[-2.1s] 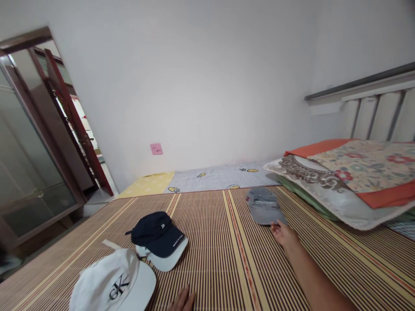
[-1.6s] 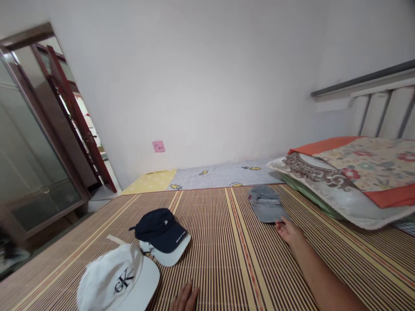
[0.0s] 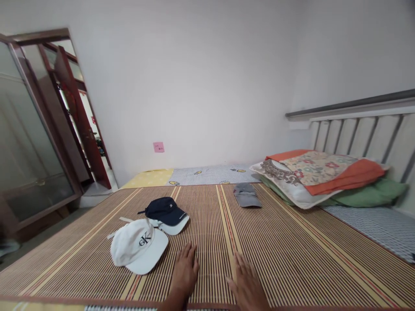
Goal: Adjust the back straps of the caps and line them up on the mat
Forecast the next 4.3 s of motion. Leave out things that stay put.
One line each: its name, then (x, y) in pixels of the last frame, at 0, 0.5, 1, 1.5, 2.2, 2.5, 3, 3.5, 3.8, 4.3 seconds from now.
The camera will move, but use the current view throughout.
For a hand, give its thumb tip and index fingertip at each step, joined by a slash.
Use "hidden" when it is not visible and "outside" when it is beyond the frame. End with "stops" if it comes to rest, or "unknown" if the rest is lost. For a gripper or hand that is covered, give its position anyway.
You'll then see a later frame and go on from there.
navy baseball cap: (165, 211) (165, 211) (165, 211) (165, 211) (165, 209) (166, 209) (167, 211) (168, 207) (188, 197) (233, 212)
left hand: (194, 259)/(196, 246) (190, 262)/(195, 247) (192, 262)/(195, 247) (179, 231)/(177, 225) (174, 227)/(169, 222) (177, 224)/(174, 220) (176, 223)/(176, 223) (177, 221)/(175, 223) (191, 217)/(188, 219) (226, 227)/(226, 223)
right hand: (227, 277)/(230, 256) (200, 277)/(200, 256) (198, 256)/(198, 240) (196, 257)/(197, 242) (197, 258)/(196, 242) (197, 256)/(197, 242) (199, 260)/(196, 242) (195, 255)/(196, 242) (203, 236)/(199, 237) (248, 211)/(240, 211)

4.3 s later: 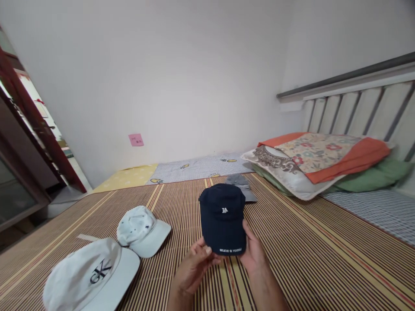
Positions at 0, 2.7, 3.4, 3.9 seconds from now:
navy baseball cap: (223, 218) (212, 259) stops
left hand: (213, 246)/(214, 237) (196, 270)/(197, 256) (198, 252)/(196, 249) (198, 251)/(197, 255)
right hand: (242, 216)/(232, 215) (274, 269)/(252, 274) (218, 251)/(217, 257) (214, 263)/(206, 254)

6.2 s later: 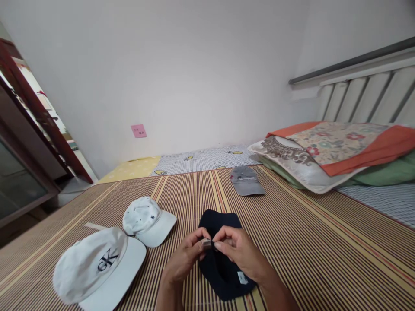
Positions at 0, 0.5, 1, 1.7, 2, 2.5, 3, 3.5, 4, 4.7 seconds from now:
navy baseball cap: (224, 256) (225, 258) (225, 258) (223, 258) (223, 258) (224, 258) (221, 255) (221, 253) (224, 253) (222, 242)
left hand: (210, 241)/(208, 246) (214, 245)/(211, 249) (215, 244)/(210, 247) (216, 244)/(211, 249) (216, 249)/(211, 250) (215, 250)/(210, 251) (216, 245)/(211, 249) (203, 228)/(208, 238) (208, 235)/(205, 241) (206, 234)/(204, 235)
right hand: (215, 245)/(214, 246) (217, 250)/(217, 250) (228, 252)/(225, 252) (224, 249)/(220, 251) (221, 248)/(218, 245) (235, 259)/(228, 260) (224, 246)/(224, 255) (224, 242)/(225, 251) (233, 237)/(230, 246) (236, 229)/(230, 230)

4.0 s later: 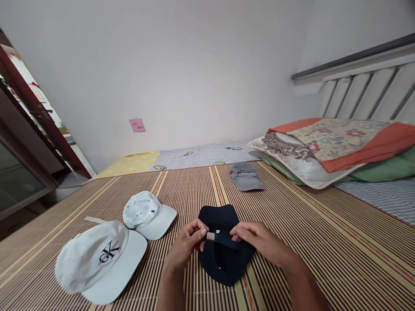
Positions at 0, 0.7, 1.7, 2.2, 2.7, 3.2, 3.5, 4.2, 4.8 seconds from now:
navy baseball cap: (224, 244) (223, 235) stops
left hand: (208, 228)/(206, 234) (207, 227)/(204, 228) (215, 239)/(213, 241) (215, 231)/(213, 239) (216, 232)/(214, 230) (214, 227)/(212, 237) (213, 226)/(215, 237) (211, 236)/(209, 240) (207, 232)/(202, 248)
right hand: (233, 230)/(230, 239) (236, 222)/(230, 224) (225, 236)/(223, 244) (222, 241)/(211, 235) (220, 238)/(219, 244) (223, 234)/(223, 241) (223, 234)/(222, 242) (234, 239)/(235, 248) (234, 227)/(239, 238)

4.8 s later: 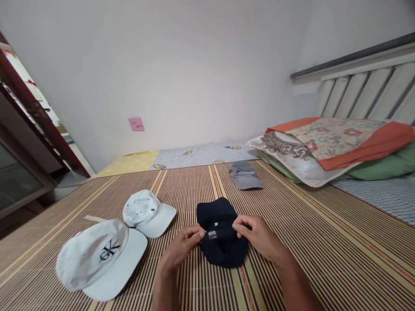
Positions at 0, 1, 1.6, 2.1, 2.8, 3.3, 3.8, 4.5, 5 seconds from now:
navy baseball cap: (221, 232) (221, 232) (215, 267) (222, 257) (219, 248) (225, 247) (225, 246) (229, 244) (225, 244)
left hand: (207, 230)/(202, 245) (200, 231)/(198, 235) (175, 237)/(180, 241) (187, 220)/(194, 218) (182, 219)/(199, 217) (189, 217)/(201, 212) (190, 213)/(205, 206) (195, 214)/(213, 208) (191, 214)/(204, 206)
right hand: (233, 224)/(238, 236) (249, 235)/(235, 230) (248, 244)/(242, 244) (252, 231)/(233, 226) (248, 214)/(225, 223) (249, 205)/(228, 206) (256, 205)/(233, 204) (252, 207)/(231, 203) unknown

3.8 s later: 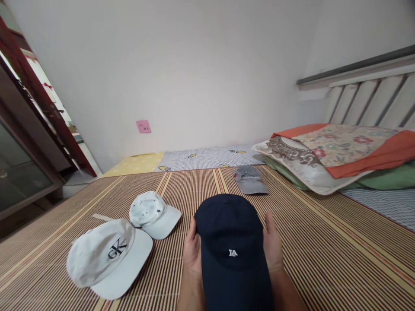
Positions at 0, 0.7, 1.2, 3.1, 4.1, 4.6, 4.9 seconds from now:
navy baseball cap: (232, 251) (236, 248) (232, 248) (236, 246) (229, 240) (237, 234) (251, 222)
left hand: (197, 216)/(212, 209) (202, 216)/(221, 212) (198, 216)/(211, 209) (192, 225)/(203, 214) (199, 219)/(203, 211) (213, 222)/(218, 218) (235, 236)/(235, 228)

